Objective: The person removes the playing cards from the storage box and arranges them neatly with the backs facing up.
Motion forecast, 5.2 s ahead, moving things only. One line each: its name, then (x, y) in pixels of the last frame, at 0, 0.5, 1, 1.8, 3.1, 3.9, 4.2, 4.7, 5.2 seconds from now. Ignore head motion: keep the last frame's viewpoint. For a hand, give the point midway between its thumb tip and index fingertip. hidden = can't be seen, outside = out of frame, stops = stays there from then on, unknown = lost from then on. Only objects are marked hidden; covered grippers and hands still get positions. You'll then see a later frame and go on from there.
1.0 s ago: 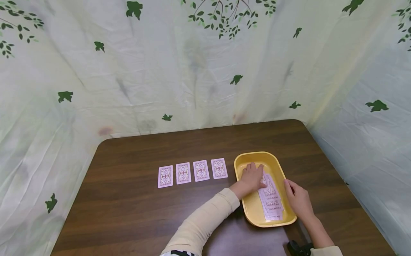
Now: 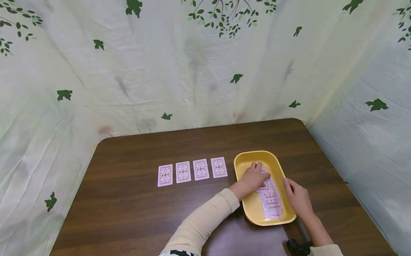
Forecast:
pink-backed playing card: (263, 178) (265, 175) (259, 166) (223, 197) (225, 192) stops
left hand: (262, 180) (265, 179) (256, 168) (220, 198) (222, 194) (222, 193) (226, 182) (252, 173) (261, 176)

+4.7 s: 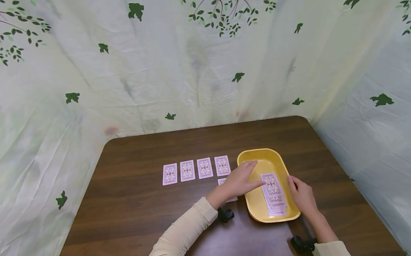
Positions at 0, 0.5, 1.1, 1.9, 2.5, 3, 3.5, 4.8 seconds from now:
pink-backed playing card: (270, 183) (270, 183) (272, 184) (272, 184) (272, 185) (271, 186) (271, 185) (270, 174)
left hand: (254, 171) (264, 174) (268, 178) (272, 181) (272, 184) (270, 188) (272, 188) (266, 172)

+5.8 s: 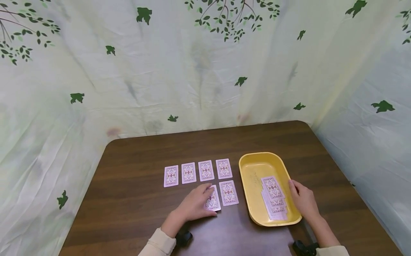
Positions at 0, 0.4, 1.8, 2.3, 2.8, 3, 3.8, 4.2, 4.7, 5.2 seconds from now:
left hand: (210, 200) (209, 202) (207, 194) (207, 194) (215, 183) (225, 176) (271, 186) stops

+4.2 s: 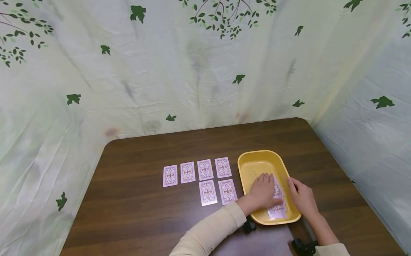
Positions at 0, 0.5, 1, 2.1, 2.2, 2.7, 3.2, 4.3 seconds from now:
left hand: (272, 187) (270, 186) (270, 186) (274, 193) (275, 193) (276, 192) (277, 194) (277, 190)

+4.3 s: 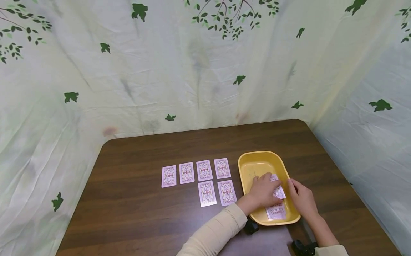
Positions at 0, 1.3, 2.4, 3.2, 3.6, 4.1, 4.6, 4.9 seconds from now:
pink-backed playing card: (275, 186) (202, 183) (186, 198) stops
left hand: (276, 191) (202, 183) (184, 200) (185, 198) unknown

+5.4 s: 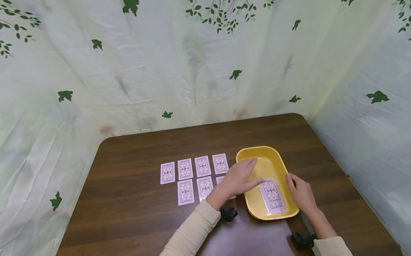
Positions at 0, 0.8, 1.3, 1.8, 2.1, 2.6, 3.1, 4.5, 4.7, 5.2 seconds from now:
pink-backed playing card: (270, 191) (271, 191) (271, 192) (271, 193) (271, 193) (271, 191) (274, 187) (217, 180) (202, 183) (172, 197)
left hand: (253, 170) (268, 180) (270, 185) (270, 185) (271, 186) (272, 191) (274, 192) (215, 182) (200, 186) (170, 199)

